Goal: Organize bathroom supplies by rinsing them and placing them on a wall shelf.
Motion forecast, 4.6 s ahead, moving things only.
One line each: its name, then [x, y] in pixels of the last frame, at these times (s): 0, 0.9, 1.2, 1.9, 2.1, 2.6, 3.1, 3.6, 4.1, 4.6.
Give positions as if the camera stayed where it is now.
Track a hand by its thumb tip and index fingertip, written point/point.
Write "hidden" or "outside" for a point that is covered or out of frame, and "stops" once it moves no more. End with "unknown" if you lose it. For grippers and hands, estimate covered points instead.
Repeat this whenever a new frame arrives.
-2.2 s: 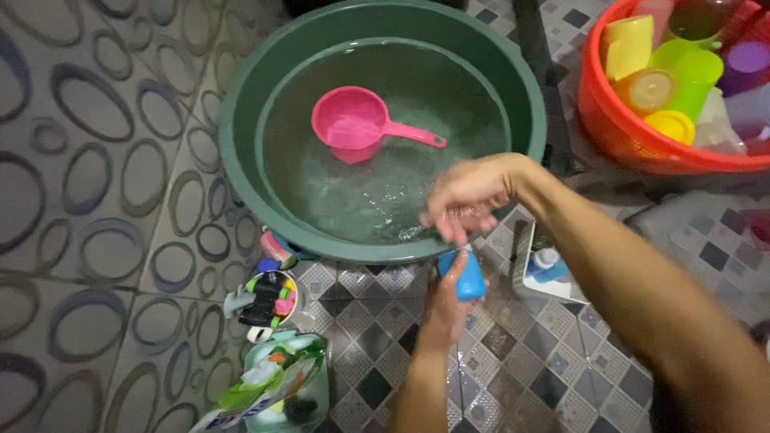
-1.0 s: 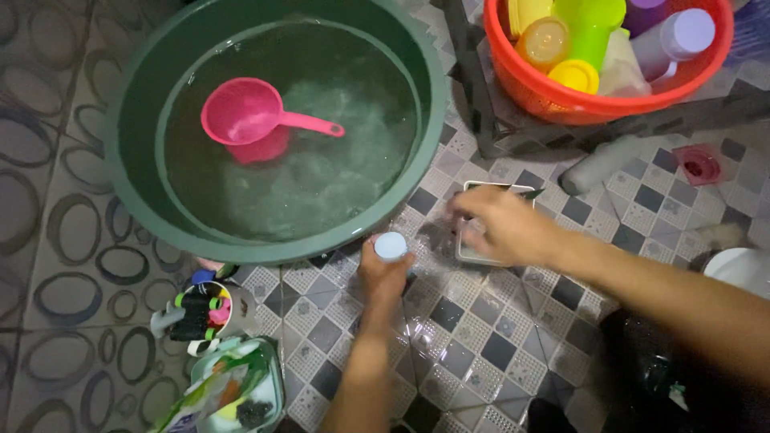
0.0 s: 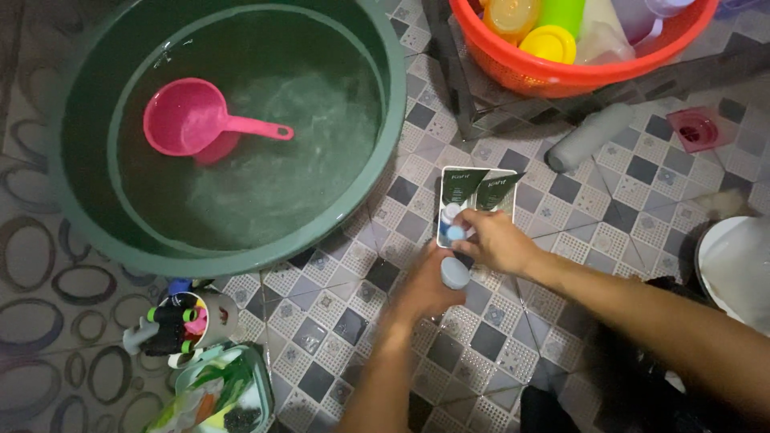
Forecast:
large blue bottle with wide pale cap: [452, 274] [438, 273] [442, 278] [494, 235] [483, 243] [481, 247] [485, 248] [484, 256] stops
small light blue bottle: [454, 235] [467, 242] [467, 242] [459, 248] [457, 250] [457, 250] [460, 251] [459, 256] stops
small red-capped bottle: hidden [487, 222] [473, 225] [461, 234] stops
white perforated caddy: [476, 208] [476, 208] [476, 208] [476, 208] [476, 208] [476, 208] [476, 208] [476, 208] [472, 236] [474, 234]
left hand: [475, 297]/[461, 267] [456, 295]/[441, 263] [460, 300]/[444, 267] [458, 262]/[459, 233] [459, 262]/[459, 239] [459, 263]/[459, 241] [466, 261]/[465, 239] [463, 271]/[451, 234] [456, 274]/[437, 230] [459, 276]/[455, 257]
right hand: [457, 247]/[457, 228] [496, 242]/[490, 235] [482, 232]/[468, 219] [498, 250]/[487, 216] [486, 259]/[472, 230] [479, 267]/[470, 234] [476, 266]/[478, 239] [475, 248]/[469, 234] [494, 248]/[497, 238] [501, 250]/[498, 246]

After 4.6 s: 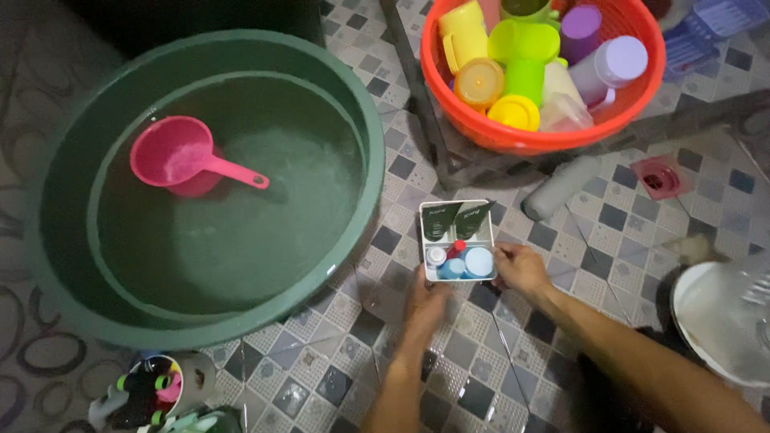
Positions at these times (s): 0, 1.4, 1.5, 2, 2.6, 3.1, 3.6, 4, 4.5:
large blue bottle with wide pale cap: [478, 262] [473, 262] [468, 266] [455, 279] hidden hidden [458, 277] [481, 258] [500, 228]
small light blue bottle: [452, 268] [438, 269] [433, 272] hidden hidden hidden hidden hidden [464, 239]
small red-capped bottle: [457, 248] [450, 246] [443, 250] [428, 266] hidden hidden [447, 259] [456, 245] [477, 217]
white perforated caddy: [457, 241] [458, 236] [455, 239] [451, 243] [442, 234] [445, 231] [465, 222] [460, 238] [477, 209]
dark green sachet: [438, 220] [429, 215] [424, 222] [412, 236] hidden hidden hidden [435, 222] [452, 191]
dark green sachet: [472, 219] [464, 224] [457, 227] [435, 243] hidden hidden hidden [465, 220] [489, 190]
left hand: [449, 284]/[443, 266] [387, 240]/[412, 243] [387, 238]/[404, 239] [382, 242]/[387, 242] [402, 257]/[421, 230] [406, 243]/[439, 228] [396, 239]/[440, 245] [422, 226]/[411, 224] [446, 260]/[445, 260]
right hand: [486, 252]/[483, 248] [486, 249]/[513, 213] [478, 252]/[506, 216] [463, 276]/[492, 222] [448, 291]/[460, 240] [425, 301]/[415, 288] [475, 266]/[486, 205] [503, 237]/[503, 225] [511, 211]/[514, 205]

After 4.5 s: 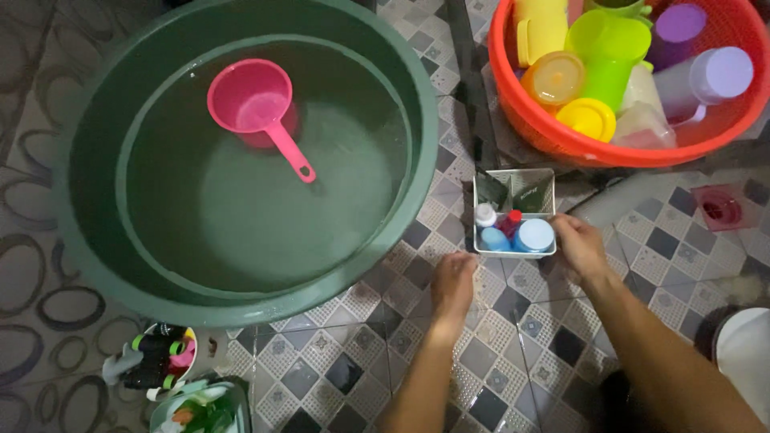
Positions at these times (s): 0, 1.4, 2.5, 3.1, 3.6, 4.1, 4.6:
white perforated caddy: [514, 213] [502, 225] stops
dark green sachet: [532, 196] [517, 195] [527, 201] [519, 192] [519, 197] [511, 205] [511, 205]
grey toothbrush case lid: [635, 189] [635, 189] [635, 189] [635, 189] [635, 189] [630, 211] [685, 214]
grey toothbrush case base: [594, 212] [594, 212] hidden hidden hidden [596, 225] [631, 229]
left hand: [475, 256]/[471, 256] [460, 270]/[456, 271] [449, 272]/[445, 273] [447, 272]/[439, 270] [436, 285]/[435, 279] [408, 293]/[408, 288] [423, 288]/[423, 285]
right hand: [546, 223]/[550, 218] [507, 190]/[509, 187] [548, 195]/[548, 201] [523, 199]/[523, 196] [521, 198]/[528, 195] [560, 224]/[572, 219] [585, 237]/[622, 223]

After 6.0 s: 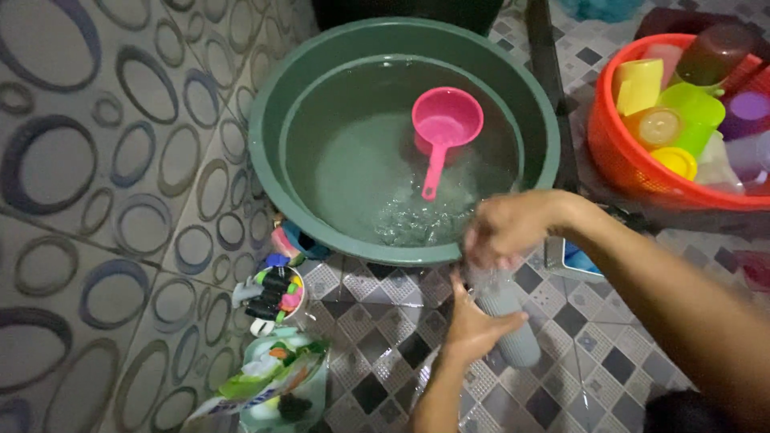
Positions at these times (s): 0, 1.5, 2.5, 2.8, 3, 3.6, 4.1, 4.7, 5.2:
grey toothbrush case lid: [515, 337] [626, 231] [645, 269] [620, 258] [613, 257] [579, 264] [564, 268] [560, 246] [534, 255]
grey toothbrush case base: [491, 289] [510, 280] [544, 283] [533, 291] [528, 291] hidden hidden [516, 275] [502, 280]
bunch of toothbrushes and toothpaste: hidden [520, 276] [542, 284] [534, 295] [532, 296] hidden hidden hidden hidden
left hand: [525, 314]/[474, 269] [518, 309]/[504, 251] [544, 310]/[536, 263] [540, 313]/[532, 272] [535, 314]/[526, 280] [538, 307]/[518, 256] [535, 313]/[514, 263] [482, 301]/[478, 272] [496, 303]/[492, 277]
right hand: [486, 262]/[490, 272] [611, 249]/[630, 216] [600, 318]/[600, 263] [592, 302]/[571, 246] [590, 300]/[572, 244] [549, 302]/[536, 252] [543, 306]/[532, 257] [556, 301]/[549, 233] [544, 297]/[531, 240]

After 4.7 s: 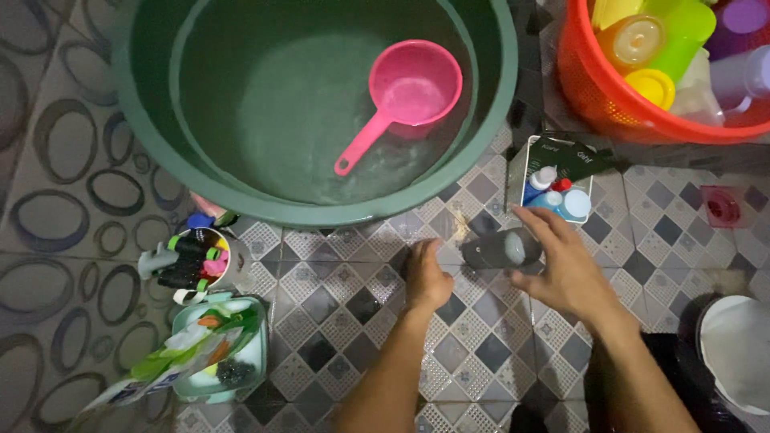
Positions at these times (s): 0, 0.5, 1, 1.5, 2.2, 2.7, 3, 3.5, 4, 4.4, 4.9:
grey toothbrush case lid: [508, 249] [467, 260] [453, 263] [481, 275] [634, 268] [558, 334] stops
grey toothbrush case base: [475, 253] [462, 257] [455, 254] [469, 261] [484, 267] [485, 267] hidden hidden hidden [470, 299] [470, 299]
bunch of toothbrushes and toothpaste: hidden hidden hidden hidden [498, 265] [491, 264] [497, 253] [544, 217] [534, 291] [454, 293] [465, 326]
left hand: [444, 274]/[440, 243] [457, 275]/[455, 249] [460, 280]/[446, 238] [485, 273]/[471, 240] [492, 290]/[481, 229] [497, 278]/[500, 254] [503, 262]/[508, 244] [545, 186]/[546, 175] [463, 270]/[519, 268] [453, 273]/[478, 301] [469, 331]/[457, 312]
right hand: [514, 281]/[514, 208] [503, 275]/[494, 215] [488, 275]/[489, 210] [490, 282]/[482, 237] [582, 274]/[616, 258] [536, 325]/[587, 290] [599, 306]/[627, 294] [669, 261]/[560, 213] [559, 254]/[560, 199] [427, 260]/[444, 210] [416, 167]/[443, 169]

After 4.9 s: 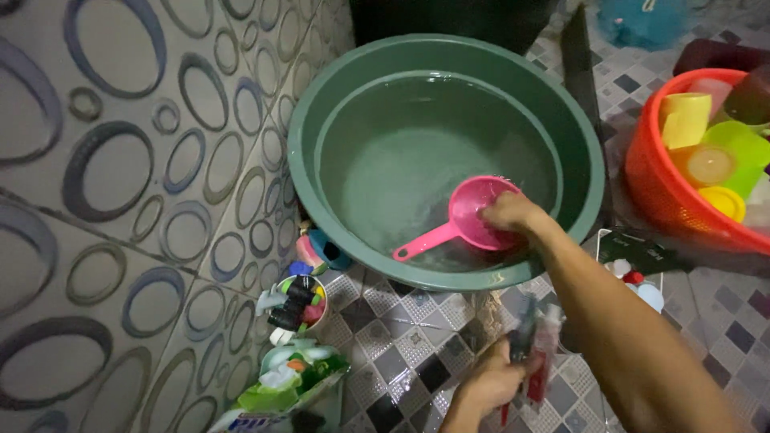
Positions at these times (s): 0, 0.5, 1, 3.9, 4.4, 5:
pink water dipper: [484, 214] [484, 214] [484, 214] outside [696, 61] outside
bunch of toothbrushes and toothpaste: [533, 355] [506, 337] [488, 316] hidden [527, 243] [583, 163]
left hand: [541, 357]/[521, 343] [512, 299]/[514, 313] [497, 308]/[485, 297] unknown
right hand: [478, 211]/[499, 215] [489, 280]/[479, 293] [461, 232]/[492, 239] outside unknown

